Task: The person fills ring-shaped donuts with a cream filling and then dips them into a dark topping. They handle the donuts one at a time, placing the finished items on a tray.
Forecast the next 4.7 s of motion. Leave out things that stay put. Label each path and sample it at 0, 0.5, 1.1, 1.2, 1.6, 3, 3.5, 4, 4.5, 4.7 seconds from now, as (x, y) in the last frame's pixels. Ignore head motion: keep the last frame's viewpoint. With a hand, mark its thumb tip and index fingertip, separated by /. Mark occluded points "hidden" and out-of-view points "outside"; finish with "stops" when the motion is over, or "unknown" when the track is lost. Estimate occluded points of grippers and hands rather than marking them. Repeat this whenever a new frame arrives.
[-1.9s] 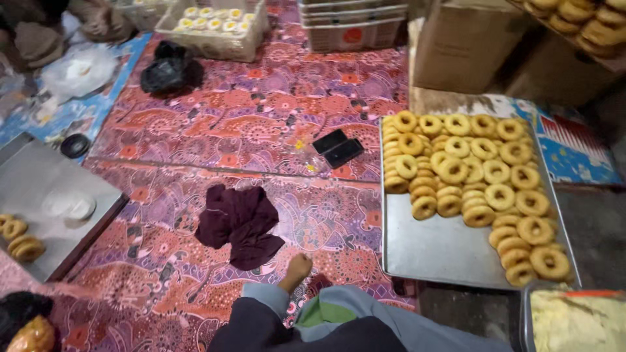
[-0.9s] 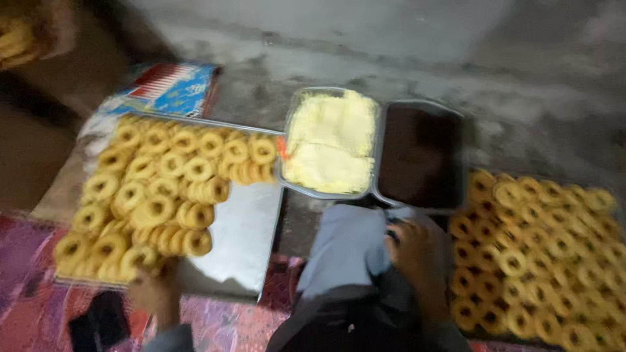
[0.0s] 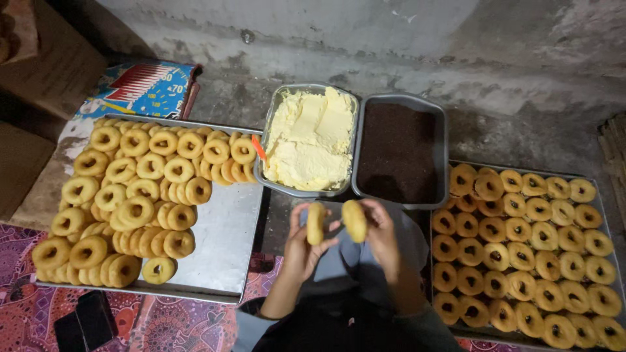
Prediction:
golden ring donut: (315, 224) (288, 213) (285, 200) (285, 200) (285, 202) (323, 203) (368, 186) (395, 175) (407, 175) (432, 180)
golden ring donut: (354, 221) (294, 188) (299, 164) (307, 159) (294, 176) (335, 200) (409, 172) (428, 183) (413, 169) (437, 175)
left hand: (310, 221)/(314, 206) (272, 205)/(288, 201) (272, 203)/(282, 191) (273, 204)/(283, 192) (270, 202)/(283, 191) (316, 205)/(327, 197) (356, 188)/(364, 186) (387, 178)/(386, 178) (391, 176)/(402, 174) (409, 177)/(412, 175)
right hand: (355, 217)/(357, 203) (298, 201)/(297, 189) (300, 183)/(295, 173) (305, 174)/(301, 165) (288, 194)/(288, 182) (337, 209)/(337, 196) (398, 186)/(400, 174) (443, 184)/(436, 177) (418, 174)/(429, 161) (446, 180)/(443, 177)

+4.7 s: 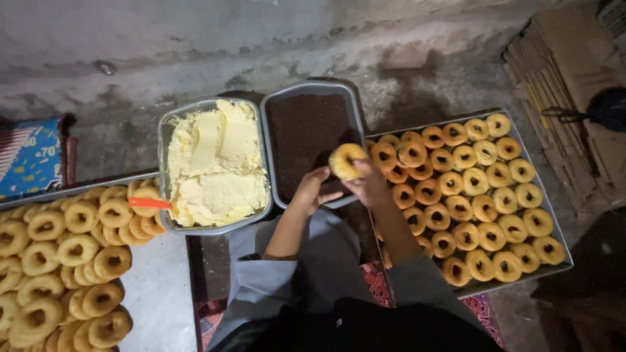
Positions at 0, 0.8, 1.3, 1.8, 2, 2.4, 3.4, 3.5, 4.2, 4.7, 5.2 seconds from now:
golden ring donut: (345, 166) (447, 152) (437, 151) stops
golden ring donut: (348, 160) (447, 147) (436, 146) stops
golden ring donut: hidden hidden (98, 262) (107, 252) (146, 251) (201, 264) (198, 240) (201, 240) (202, 241) (217, 238) (287, 191)
golden ring donut: hidden hidden hidden hidden (146, 247) (201, 258) (171, 242) (177, 223) (207, 196) (202, 238) (322, 179)
left hand: (324, 169)/(329, 164) (150, 317)/(146, 314) (131, 270)/(114, 272) (121, 241)/(95, 259) (154, 247)/(139, 256) (201, 259)/(191, 253) (185, 240)/(199, 225) (187, 239)/(199, 226) (191, 244)/(203, 228) (208, 236)/(218, 221) (288, 188)/(292, 187)
right hand: (360, 160)/(359, 156) (449, 139)/(449, 141) (422, 168)/(440, 165) (367, 205)/(376, 197) (283, 233)/(280, 220) (230, 252)/(226, 235) (205, 240)/(194, 234) (211, 225)/(199, 220) (222, 202)/(214, 196) (234, 237)/(220, 228) (327, 175)/(327, 169)

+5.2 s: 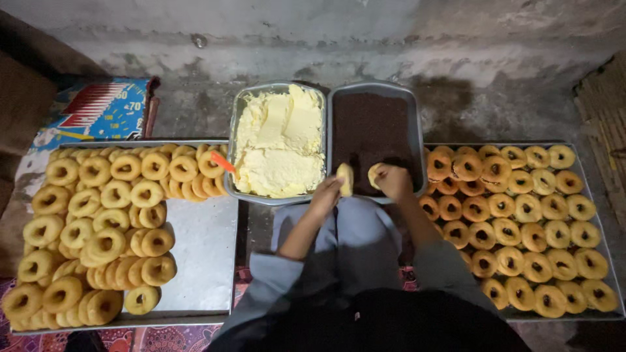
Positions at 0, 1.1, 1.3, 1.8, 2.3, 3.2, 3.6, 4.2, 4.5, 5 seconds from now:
golden ring donut: (344, 180) (374, 161) (405, 169) (552, 186) (539, 175) (518, 175) hidden hidden hidden hidden
golden ring donut: (379, 175) (379, 154) (409, 164) (555, 181) (541, 170) (519, 170) hidden hidden hidden hidden
pale yellow ring donut: (141, 298) (141, 298) (141, 298) (141, 298) (141, 298) (141, 298) (141, 298) (141, 298) (141, 298) (191, 276)
golden ring donut: (158, 269) (158, 269) (158, 269) (158, 269) (158, 269) (158, 269) (158, 269) (158, 269) (158, 269) (189, 245)
golden ring donut: (156, 242) (156, 242) (156, 242) (156, 242) (156, 242) (156, 242) (156, 242) (156, 242) (156, 242) (164, 219)
browned ring donut: (104, 306) (104, 306) (104, 306) (104, 306) (104, 306) (104, 306) (104, 306) (104, 306) (95, 302) (163, 288)
large golden ring donut: (63, 294) (63, 294) (63, 294) (63, 294) (63, 294) (63, 294) (63, 294) (63, 294) (63, 294) (60, 266)
left hand: (342, 179)/(345, 179) (358, 164)/(367, 158) (367, 168)/(365, 162) (214, 260)/(204, 256) (215, 266)/(204, 266) (233, 251)/(232, 248) (199, 258)/(194, 253) (66, 278)/(26, 307) (88, 277)/(54, 294) (165, 268)/(134, 265)
right hand: (379, 174)/(380, 169) (386, 159)/(392, 151) (417, 169)/(414, 166) (560, 185)/(554, 182) (540, 172)/(543, 178) (418, 215)/(423, 211) (365, 224)/(370, 214) (371, 219)/(377, 215) (370, 217)/(373, 212) (365, 214)/(369, 211)

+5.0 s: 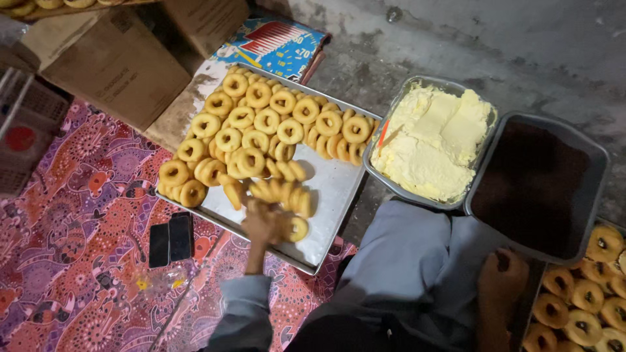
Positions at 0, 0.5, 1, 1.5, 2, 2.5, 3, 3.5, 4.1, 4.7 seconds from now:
golden ring donut: hidden hidden hidden hidden hidden hidden hidden hidden (209, 188) (246, 175)
golden ring donut: hidden hidden hidden hidden hidden hidden hidden hidden (229, 192) (265, 176)
pale yellow ring donut: (294, 229) (318, 239) stops
golden ring donut: (306, 202) (335, 204) (335, 204) (335, 204) (335, 204) (335, 204) hidden hidden hidden hidden
golden ring donut: (295, 171) (325, 181) (325, 181) (325, 181) (325, 181) (325, 181) hidden hidden hidden hidden
browned ring donut: (277, 228) (301, 245) stops
left hand: (278, 212)/(258, 197) (237, 200)/(214, 200) (201, 166)/(164, 158) (207, 175)/(179, 162) (225, 181)/(197, 171) (242, 198)/(223, 180) (301, 180)/(284, 162) (224, 168)/(204, 165) (231, 193)/(199, 184) (261, 176)/(237, 168)

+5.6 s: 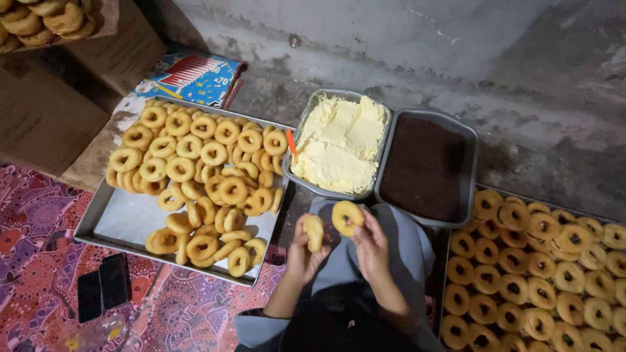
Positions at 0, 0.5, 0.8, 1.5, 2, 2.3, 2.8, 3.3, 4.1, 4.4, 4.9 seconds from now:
golden ring donut: (312, 233) (289, 210) (294, 211) (304, 206) (309, 203) (314, 208) (337, 206) (389, 202) (420, 190) (427, 190) (498, 243)
golden ring donut: (347, 218) (308, 208) (329, 170) (325, 177) (328, 177) (338, 191) (353, 202) (435, 196) (450, 186) (431, 184) (501, 239)
left hand: (312, 233)/(311, 215) (272, 207)/(299, 201) (275, 203)/(300, 198) (286, 204)/(303, 196) (296, 205)/(308, 196) (299, 203)/(314, 197) (329, 209)/(339, 200) (379, 202)/(386, 203) (408, 191)/(419, 189) (412, 190)/(421, 187) (386, 191)/(391, 186)
right hand: (354, 229)/(355, 211) (313, 227)/(308, 219) (333, 184)/(326, 180) (326, 191)/(323, 186) (328, 191)/(326, 187) (337, 206)/(332, 198) (361, 216)/(356, 207) (426, 203)/(426, 194) (449, 201)/(451, 193) (445, 190)/(452, 179) (503, 242)/(503, 241)

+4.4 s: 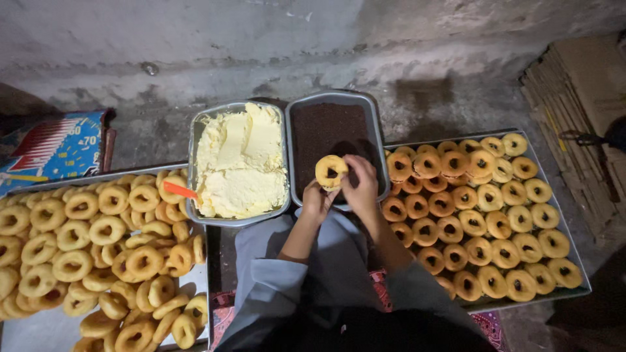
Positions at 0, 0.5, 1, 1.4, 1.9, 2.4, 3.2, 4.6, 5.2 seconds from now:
golden ring donut: (330, 177) (413, 197) (406, 197) (396, 197) stops
golden ring donut: (332, 170) (414, 192) (406, 192) (396, 192) stops
golden ring donut: hidden hidden hidden hidden (172, 245) (148, 292) (222, 272) (236, 234) (236, 234)
golden ring donut: hidden hidden hidden hidden hidden (164, 275) (233, 262) (240, 199) (237, 222)
left hand: (322, 178)/(331, 171) (294, 192)/(299, 184) (156, 270)/(157, 267) (195, 238)/(170, 233) (175, 254)/(154, 248) (149, 287)/(152, 273) (204, 267)/(227, 251) (217, 235)/(229, 223) (219, 237)/(231, 223)
right hand: (343, 173)/(345, 161) (419, 193)/(420, 191) (411, 195)/(420, 191) (412, 213)/(425, 210) (364, 224)/(369, 217) (267, 249)/(264, 238) (240, 279)/(233, 262) (246, 214)/(237, 209) (240, 239)/(232, 232)

